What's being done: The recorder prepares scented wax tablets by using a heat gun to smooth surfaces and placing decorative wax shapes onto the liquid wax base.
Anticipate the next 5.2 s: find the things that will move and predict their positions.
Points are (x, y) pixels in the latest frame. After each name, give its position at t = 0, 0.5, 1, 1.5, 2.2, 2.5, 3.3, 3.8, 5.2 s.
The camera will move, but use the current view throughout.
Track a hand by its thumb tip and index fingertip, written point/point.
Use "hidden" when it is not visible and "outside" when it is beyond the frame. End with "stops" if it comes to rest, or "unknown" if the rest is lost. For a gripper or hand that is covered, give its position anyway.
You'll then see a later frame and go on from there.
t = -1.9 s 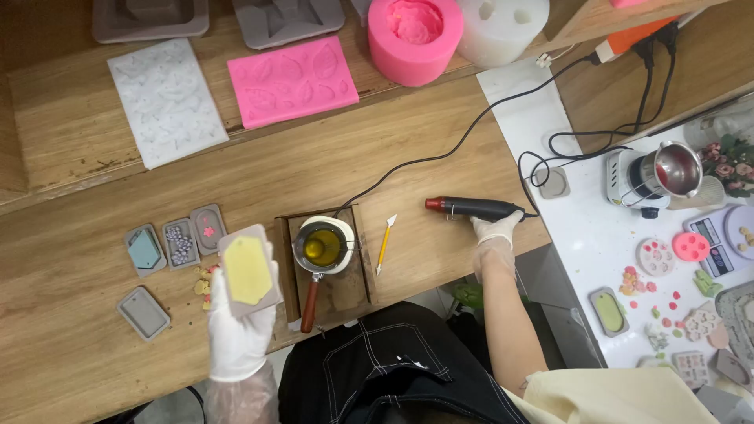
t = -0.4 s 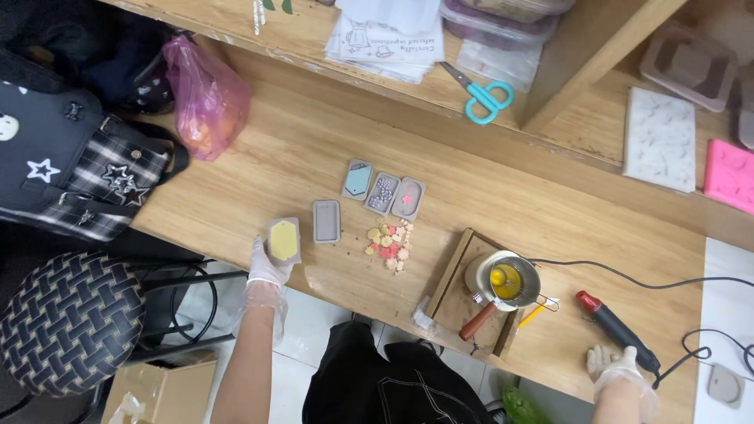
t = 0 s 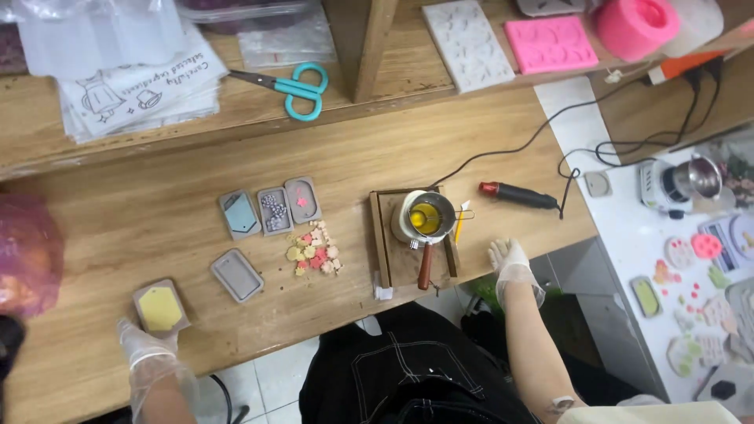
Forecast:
grey mold with pale yellow wax tablet: (160, 309) (158, 297) (197, 324) stops
small steel pot with wooden handle: (430, 217) (430, 217) (430, 217) (460, 234) (424, 242) (357, 255) (321, 256) (327, 257) (294, 285)
small metal ladle spoon: (419, 218) (419, 218) (419, 218) (446, 234) (419, 247) (367, 265) (328, 268) (337, 262) (297, 276)
left hand: (122, 321)/(142, 304) (157, 293)/(169, 289) (348, 272)/(366, 271) (466, 266)/(483, 273) (427, 287)/(444, 309) (358, 304)/(380, 315) (314, 295)/(341, 312) (321, 294)/(347, 310) (288, 329)/(317, 342)
right hand: (517, 239)/(509, 239) (526, 255)/(519, 252) (523, 226)/(521, 228) (496, 233)/(497, 220) (477, 250)/(470, 240) (398, 282)/(394, 271) (324, 288)/(332, 299) (336, 290)/(340, 297) (311, 280)/(306, 272)

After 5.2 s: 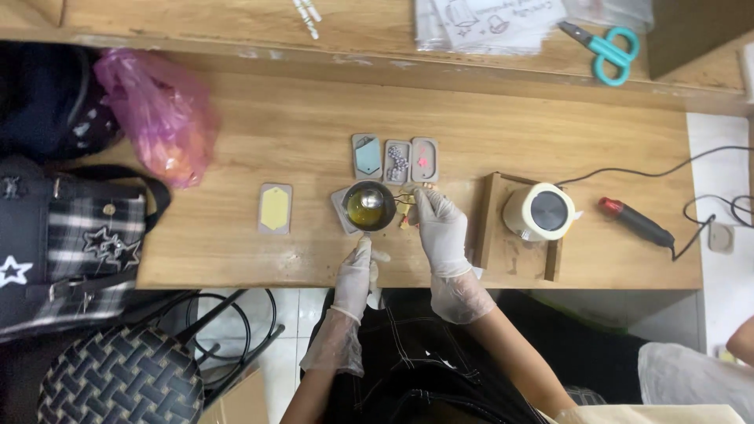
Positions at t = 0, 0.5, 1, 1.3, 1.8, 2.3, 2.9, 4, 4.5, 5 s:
small steel pot with wooden handle: (370, 206) (349, 214) (345, 218) (348, 220) (342, 217) (337, 221) (324, 224) (326, 228) (341, 225) (343, 224)
small metal ladle spoon: (373, 200) (352, 221) (350, 225) (350, 225) (349, 220) (352, 220) (364, 222) (365, 212) (346, 224) (346, 225)
left hand: (365, 239)/(385, 262) (352, 249)/(370, 267) (352, 255)/(366, 272) (353, 254)/(369, 273) (348, 251)/(362, 267) (343, 251)/(357, 268) (331, 254)/(347, 270) (333, 257)/(349, 274) (347, 256)/(359, 274) (348, 257)/(361, 274)
right hand: (413, 196)/(409, 188) (393, 199)/(382, 199) (389, 205)/(380, 203) (390, 203)/(380, 203) (387, 195)/(378, 196) (389, 195)/(379, 197) (395, 200)/(389, 201) (402, 201)/(394, 198) (379, 208)/(372, 205) (380, 206)/(372, 206)

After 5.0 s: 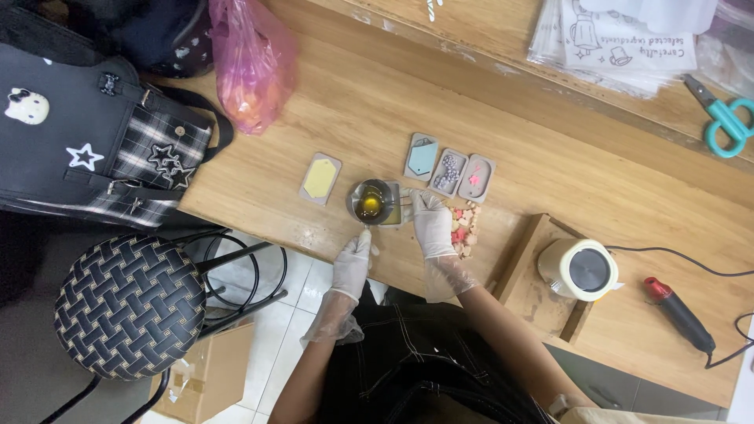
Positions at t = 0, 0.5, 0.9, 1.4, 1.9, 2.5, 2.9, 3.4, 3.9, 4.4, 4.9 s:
small steel pot with wooden handle: (371, 201) (370, 202) (359, 199) (357, 199) (356, 198) (367, 198) (375, 200) (377, 201) (377, 201) (362, 199) (360, 199)
small metal ladle spoon: (373, 204) (377, 200) (389, 200) (393, 204) (393, 200) (389, 196) (379, 200) (379, 204) (381, 201) (392, 200) (393, 206)
right hand: (411, 194)/(403, 192) (420, 191)/(411, 189) (431, 190)/(423, 188) (426, 202)/(421, 196) (415, 224)/(405, 209) (435, 192)/(427, 189) (416, 193)/(409, 188) (416, 195)/(408, 193) (423, 192)/(414, 191) (432, 191)/(424, 191) (428, 203)/(424, 198)

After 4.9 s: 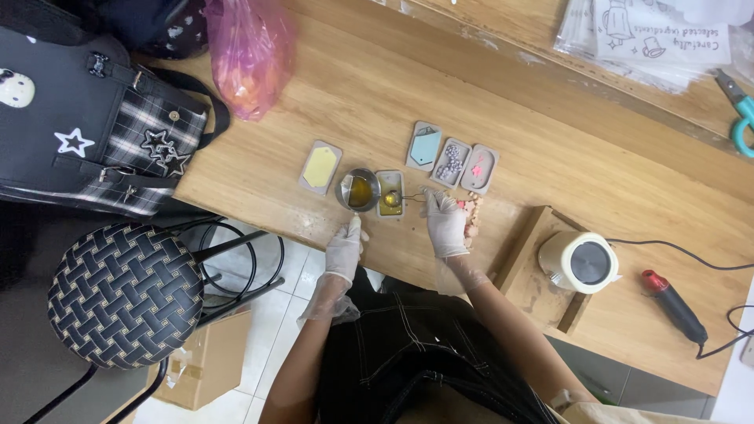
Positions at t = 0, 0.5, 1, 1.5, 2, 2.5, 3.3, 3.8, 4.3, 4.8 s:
small steel pot with wooden handle: (358, 191) (358, 191) (365, 190) (373, 188) (371, 190) (356, 185) (358, 186) (360, 187) (374, 188) (376, 187)
small metal ladle spoon: (392, 198) (392, 195) (378, 187) (374, 190) (376, 191) (386, 195) (391, 193) (395, 192) (379, 186) (377, 192)
left hand: (356, 219)/(363, 239) (356, 220)/(364, 239) (363, 220)/(369, 241) (370, 220)/(375, 241) (367, 220)/(372, 241) (354, 215)/(360, 236) (356, 216)/(362, 236) (358, 216)/(364, 237) (370, 219)/(374, 238) (372, 218)/(376, 238)
right hand: (428, 194)/(423, 190) (417, 219)/(406, 203) (418, 183)/(411, 178) (415, 181)/(409, 178) (419, 180)/(411, 178) (426, 184)/(419, 184) (420, 198)/(417, 190) (428, 195)/(424, 191) (417, 181)/(412, 177) (414, 183)/(408, 179)

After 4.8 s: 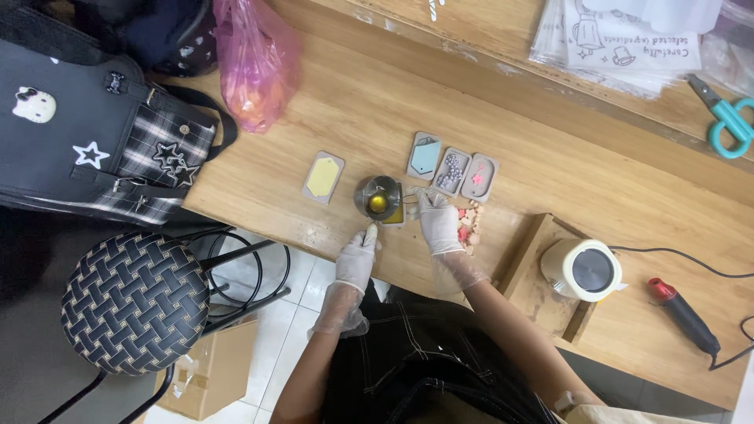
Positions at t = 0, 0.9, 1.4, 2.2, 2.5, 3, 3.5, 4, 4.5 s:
small steel pot with wooden handle: (378, 198) (361, 197) (362, 198) (370, 196) (373, 195) (375, 196) (362, 195) stops
small metal ladle spoon: (379, 203) (395, 207) (397, 200) (376, 194) (377, 195) (380, 199) (394, 206) (396, 201) (397, 197)
right hand: (416, 193)/(410, 190) (434, 203)/(426, 200) (425, 215)/(423, 207) (414, 190)/(408, 187) (411, 192)/(404, 184) (420, 191)/(413, 189) (435, 197)/(427, 197) (429, 206)/(423, 200) (425, 222)/(414, 206)

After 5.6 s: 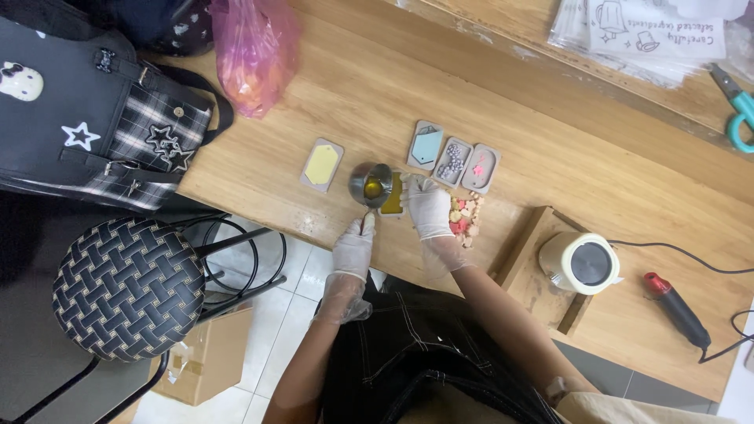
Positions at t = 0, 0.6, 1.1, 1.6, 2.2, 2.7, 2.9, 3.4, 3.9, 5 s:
small metal ladle spoon: (375, 187) (390, 185) (398, 192) (396, 189) (381, 178) (375, 182) (375, 182) (375, 181) (392, 191) (393, 183)
right hand: (410, 177)/(401, 181) (431, 181)/(424, 179) (432, 194)/(425, 189) (424, 214)/(416, 201) (425, 174)/(418, 170) (407, 177)/(401, 174) (407, 177)/(402, 173) (415, 176)/(412, 174) (433, 186)/(425, 185) (434, 182)/(428, 179)

